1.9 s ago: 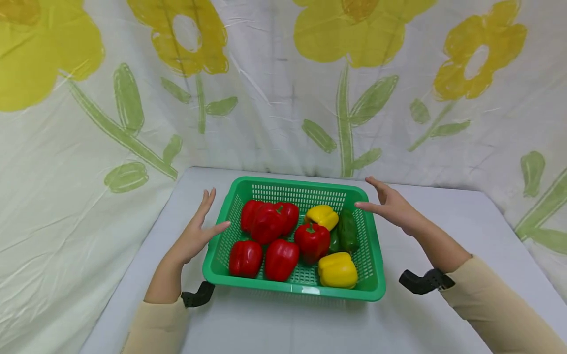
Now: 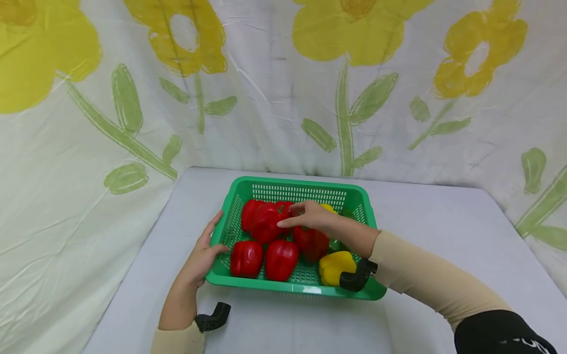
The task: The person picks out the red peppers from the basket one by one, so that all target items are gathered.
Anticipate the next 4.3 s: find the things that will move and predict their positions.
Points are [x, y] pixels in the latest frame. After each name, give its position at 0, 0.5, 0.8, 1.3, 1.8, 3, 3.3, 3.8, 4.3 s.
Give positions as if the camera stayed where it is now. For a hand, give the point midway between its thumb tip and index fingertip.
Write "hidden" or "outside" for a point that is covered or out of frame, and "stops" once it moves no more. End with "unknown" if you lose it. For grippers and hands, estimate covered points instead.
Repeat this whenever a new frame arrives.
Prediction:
red bell pepper: [267, 222] [264, 223] [261, 224] [253, 219] [248, 219] [237, 223] [237, 222] [253, 217] [283, 212]
right hand: [280, 217] [274, 220] [262, 223] [249, 220] [249, 218] [234, 217] [234, 217] [249, 214] [278, 206]

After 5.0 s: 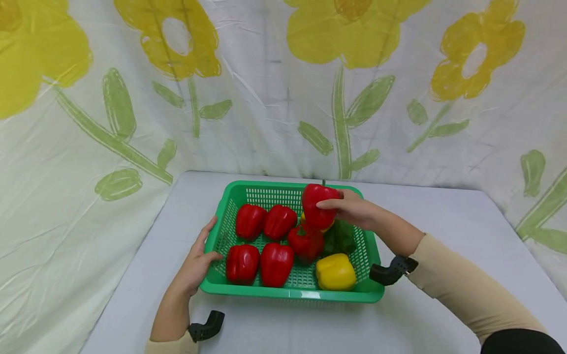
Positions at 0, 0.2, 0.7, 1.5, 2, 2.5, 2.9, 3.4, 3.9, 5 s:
red bell pepper: [320, 206] [332, 203] [371, 190] [386, 204] [382, 212] [379, 213] [377, 214] [381, 214] [383, 214] [381, 219]
right hand: [314, 201] [326, 200] [363, 193] [383, 203] [379, 209] [375, 212] [373, 213] [382, 210] [388, 206] [384, 195]

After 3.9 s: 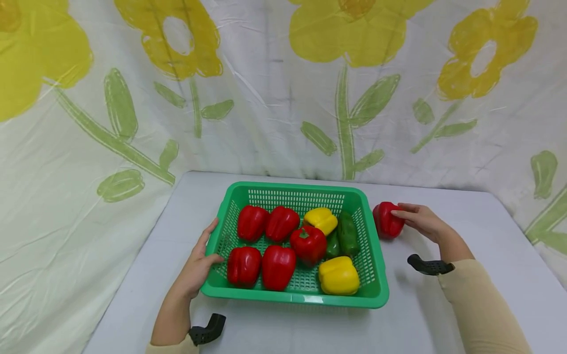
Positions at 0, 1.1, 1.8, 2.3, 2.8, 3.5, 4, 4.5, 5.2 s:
right hand: [393, 208] [389, 196] [365, 203] [350, 214] [328, 227] [310, 235] [304, 236] [301, 239] [301, 243]

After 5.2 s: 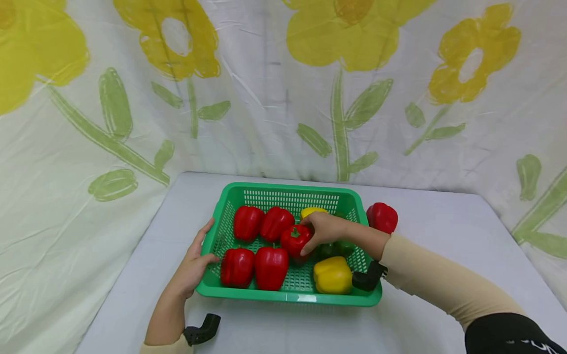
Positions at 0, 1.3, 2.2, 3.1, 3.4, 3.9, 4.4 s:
red bell pepper: [297, 243] [299, 244] [301, 245] [307, 242] [312, 237] [321, 234] [335, 225]
right hand: [296, 243] [293, 240] [294, 248] [299, 245] [305, 239] [315, 233] [328, 225]

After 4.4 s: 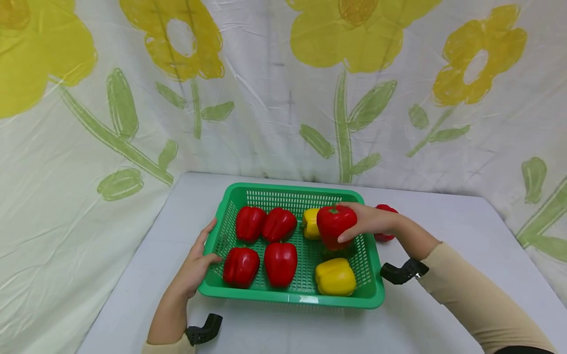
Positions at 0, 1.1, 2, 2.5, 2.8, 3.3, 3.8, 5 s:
red bell pepper: [337, 226] [368, 219] [402, 210] [416, 206] [421, 207] [421, 217] [419, 224] [416, 223]
right hand: [330, 226] [363, 219] [395, 213] [408, 208] [415, 209] [415, 217] stops

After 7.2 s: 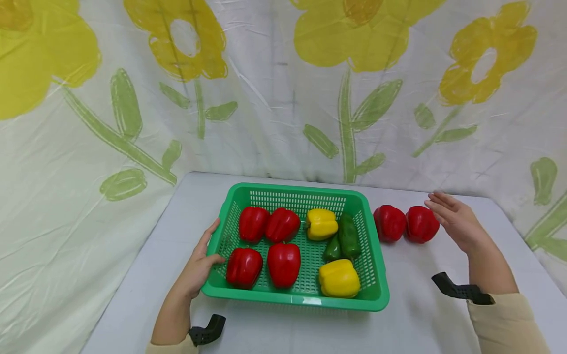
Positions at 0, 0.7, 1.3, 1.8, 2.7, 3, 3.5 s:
right hand: [428, 196] [387, 198] [351, 203] [324, 216] [295, 239] [293, 242] [284, 256]

